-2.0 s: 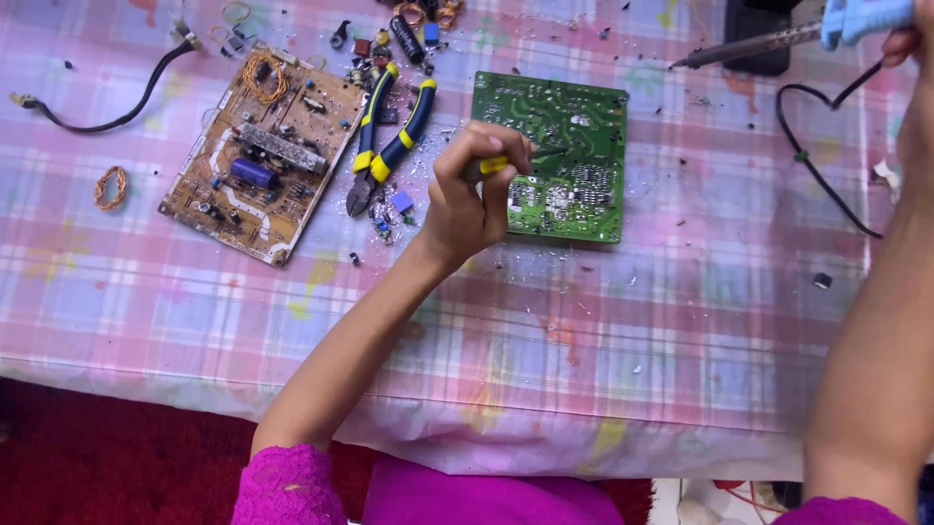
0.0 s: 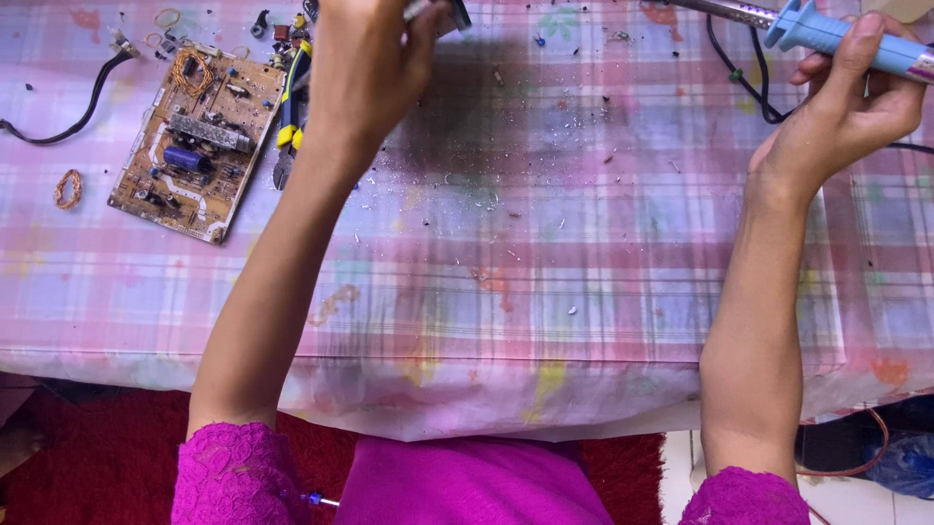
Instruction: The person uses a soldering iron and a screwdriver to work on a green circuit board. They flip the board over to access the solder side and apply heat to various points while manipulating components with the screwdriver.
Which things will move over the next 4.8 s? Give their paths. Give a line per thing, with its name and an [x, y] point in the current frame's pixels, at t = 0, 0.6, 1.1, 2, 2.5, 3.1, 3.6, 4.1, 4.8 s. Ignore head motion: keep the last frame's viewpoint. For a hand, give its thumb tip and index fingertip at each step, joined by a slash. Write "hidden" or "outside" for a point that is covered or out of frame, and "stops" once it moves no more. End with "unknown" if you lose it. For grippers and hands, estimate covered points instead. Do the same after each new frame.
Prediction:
green circuit board: [455, 15] [417, 99] [412, 51] [442, 116] [441, 116] [407, 89] [390, 88] [410, 67] [410, 36]
soldering iron with light blue handle: [800, 26] [775, 30] [742, 30] [605, 73] [600, 76] [546, 107] [529, 116] [526, 99] [531, 83]
screwdriver with yellow handle: hidden [358, 189] [373, 190] [399, 193] [396, 194] [372, 160] [361, 156] [343, 114] [309, 106]
left hand: [444, 21]/[438, 5] [432, 162]/[431, 174] [385, 86]/[384, 89] [487, 192]/[496, 207] [487, 191]/[494, 205] [473, 193]/[453, 172] [380, 178]/[375, 147] [361, 140]/[366, 109] [303, 134]/[294, 120]
right hand: [875, 25]/[857, 40] [848, 30]/[838, 39] [806, 32]/[802, 36] [645, 58]/[651, 60] [639, 62]/[645, 69] [567, 121]/[578, 119] [541, 145]/[548, 140] [537, 131]/[535, 132] [542, 120]/[544, 113]

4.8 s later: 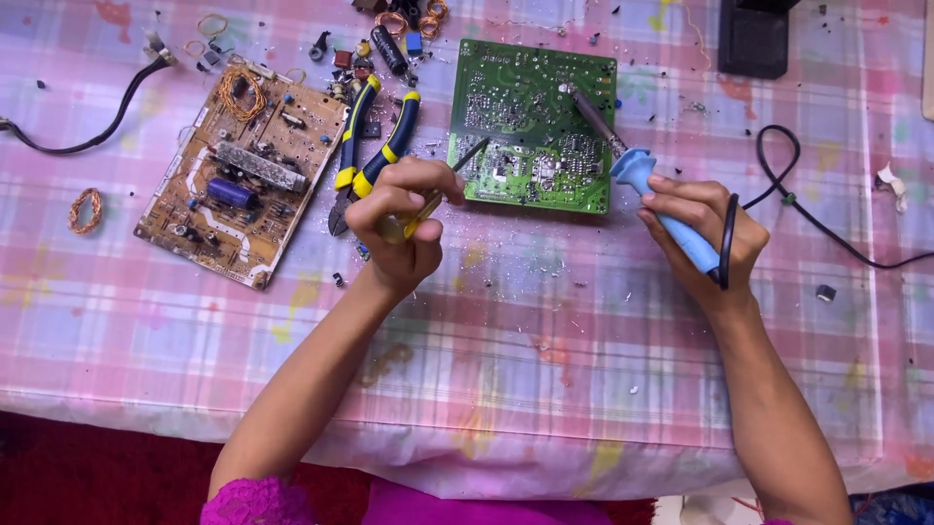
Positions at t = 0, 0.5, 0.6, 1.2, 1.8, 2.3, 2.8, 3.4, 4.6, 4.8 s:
green circuit board: [531, 127] [531, 127] [531, 127] [531, 127] [531, 127] [531, 127] [531, 127] [533, 123] [605, 53] [586, 54]
soldering iron with light blue handle: [635, 169] [633, 166] [632, 166] [629, 168] [640, 162] [640, 161] [642, 162] [738, 145] [840, 147] [835, 148]
screwdriver with yellow handle: [435, 200] [456, 192] [459, 192] [463, 197] [468, 199] [472, 200] [500, 213] [427, 195] [413, 76] [409, 75]
left hand: [429, 233]/[412, 210] [459, 256]/[443, 238] [459, 258]/[446, 241] [470, 268]/[460, 249] [478, 269]/[464, 253] [488, 274]/[473, 255] [551, 302]/[528, 277] [487, 202]/[517, 203] [537, 39]/[563, 27] [502, 30]/[539, 22]
right hand: [641, 207]/[647, 202] [637, 204]/[648, 199] [638, 205]/[647, 199] [632, 207]/[641, 198] [652, 198]/[661, 191] [651, 198]/[660, 189] [650, 201]/[663, 191] [750, 181]/[760, 169] [867, 182]/[878, 166] [864, 184]/[874, 168]

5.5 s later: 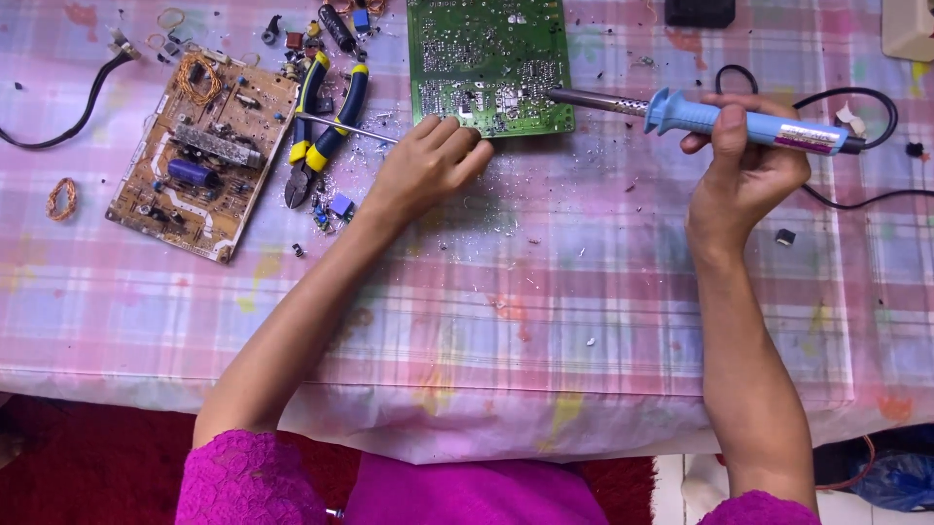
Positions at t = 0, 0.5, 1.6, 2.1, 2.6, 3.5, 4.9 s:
green circuit board: [489, 61] [489, 61] [517, 11] [494, 50] [490, 63] [484, 57] [484, 57]
soldering iron with light blue handle: [671, 112] [658, 114] [728, 65] [716, 81] [711, 86] [685, 119] [685, 132]
screwdriver with yellow handle: [394, 141] [394, 142] [334, 29] [366, 105] [384, 141] [429, 73] [438, 123]
left hand: [464, 135]/[475, 149] [462, 134]/[477, 150] outside [460, 92]/[465, 96] [464, 137]/[467, 148] [424, 93]/[402, 102] [404, 135]/[382, 128]
right hand: [733, 106]/[727, 109] [716, 106]/[711, 111] [774, 100]/[776, 83] [780, 97]/[771, 86] [777, 92]/[763, 86] [755, 94]/[741, 106] [739, 119]/[735, 124]

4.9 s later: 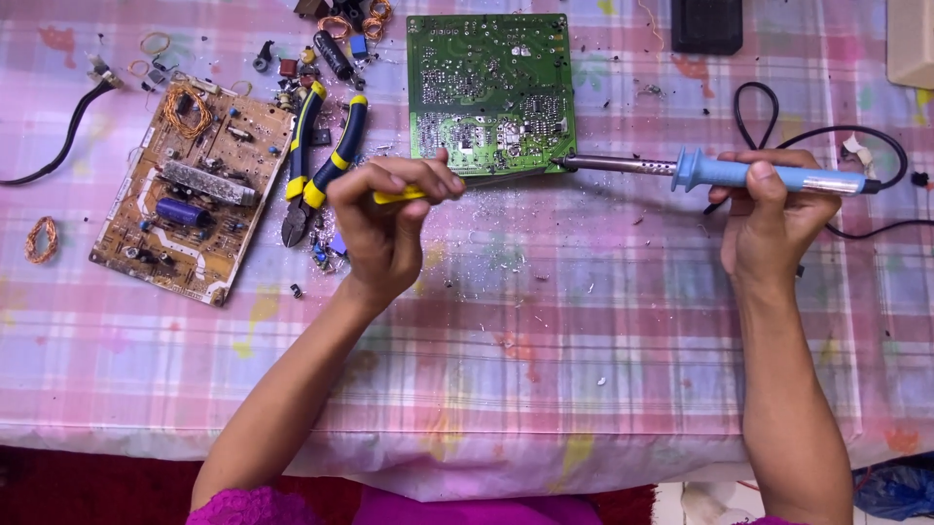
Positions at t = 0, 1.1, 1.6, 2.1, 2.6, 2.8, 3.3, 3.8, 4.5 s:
soldering iron with light blue handle: [698, 171] [685, 182] [674, 208] [643, 239] [654, 231] [637, 244] [645, 237] [657, 229] [659, 226]
screwdriver with yellow handle: [452, 185] [462, 190] [471, 190] [476, 199] [475, 201] [472, 199] [470, 198] [474, 202] [484, 210]
left hand: [416, 198]/[392, 191] [454, 209]/[425, 200] [454, 206]/[423, 208] [468, 223]/[437, 224] [471, 224]/[441, 226] [470, 222]/[442, 224] [467, 219]/[439, 221] [474, 230]/[444, 233] [487, 245]/[457, 241]
right hand: [756, 162]/[749, 164] [730, 183]/[734, 178] [713, 217]/[716, 216] [661, 267]/[669, 260] [682, 254]/[687, 250] [656, 278]/[658, 268] [669, 262]/[673, 257] [687, 243]/[693, 242] [694, 238]/[698, 236]

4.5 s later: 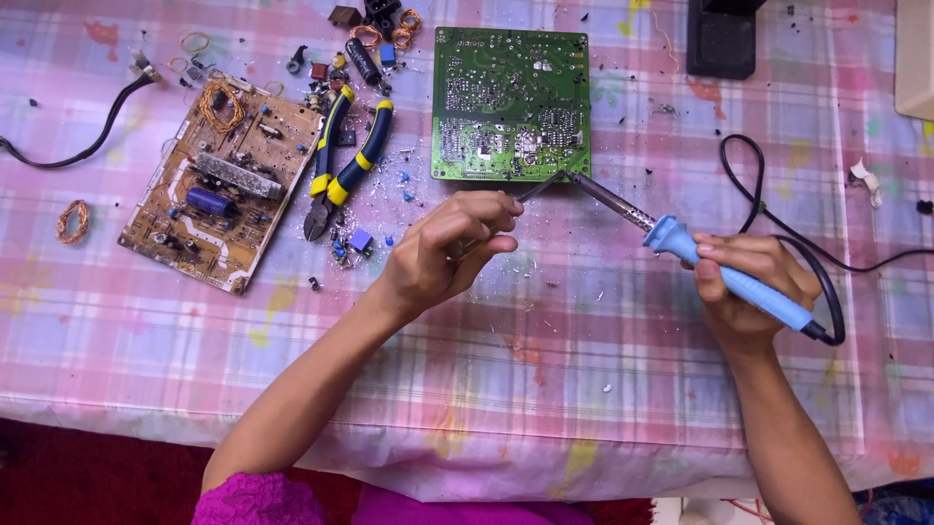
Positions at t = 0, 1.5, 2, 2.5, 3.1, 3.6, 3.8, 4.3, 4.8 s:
soldering iron with light blue handle: [670, 238] [702, 195] [709, 182] [705, 135] [612, 261] [645, 203] [716, 166] [717, 154] [734, 99]
screwdriver with yellow handle: [506, 210] [505, 211] [508, 213] [481, 194] [466, 194] [466, 195] [463, 194] [468, 189] [469, 178]
left hand: [506, 244]/[479, 238] [512, 248]/[482, 246] [511, 246]/[482, 244] [489, 229]/[459, 225] [480, 227]/[457, 214] [483, 222]/[458, 208] [481, 220]/[455, 207] [480, 213]/[455, 202] [475, 206]/[451, 191]
right hand: [703, 250]/[707, 249] [752, 194]/[749, 200] [755, 178]/[760, 178] [753, 109]/[753, 118] [617, 291]/[623, 285] [681, 201]/[683, 210] [778, 148]/[781, 169] [767, 136]/[773, 145] [792, 56]/[796, 63]

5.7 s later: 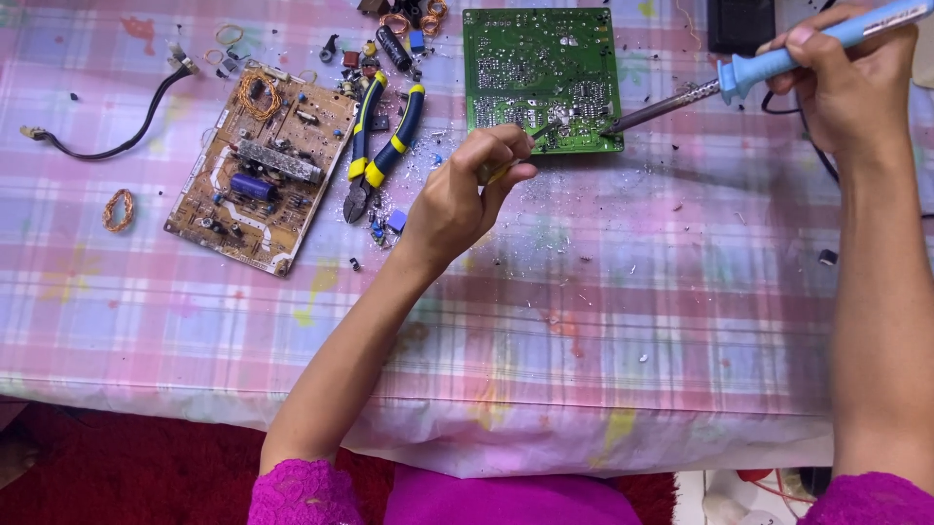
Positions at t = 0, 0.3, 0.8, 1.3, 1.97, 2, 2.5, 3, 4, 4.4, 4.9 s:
green circuit board: [541, 82] [541, 82] [541, 82] [541, 82] [541, 82] [541, 82] [541, 82] [541, 82] [548, 82] [558, 90] [564, 106]
soldering iron with light blue handle: [741, 76] [745, 74] [744, 106] [733, 161] [743, 157] [743, 156] [742, 146] [700, 65] [751, 155] [797, 104] [772, 119]
screwdriver with yellow handle: [520, 146] [515, 146] [519, 147] [520, 147] [521, 145] [521, 145] [520, 144] [520, 143] [468, 83] [499, 175] [474, 85]
left hand: [526, 174]/[504, 157] [525, 173]/[503, 155] [526, 174]/[505, 157] [527, 173]/[505, 157] [524, 172]/[502, 161] [524, 172]/[502, 160] [525, 171]/[503, 158] [522, 170]/[500, 159] [481, 122]/[466, 114] [510, 167]/[496, 156] [477, 84]/[465, 73]
right hand: [789, 33]/[797, 45] [795, 29]/[797, 36] [798, 78]/[808, 82] [787, 153]/[793, 160] [799, 148]/[813, 150] [800, 148]/[818, 149] [800, 130]/[810, 136] [726, 30]/[734, 46] [805, 122]/[816, 137] [853, 97]/[855, 108] [820, 113]/[816, 121]

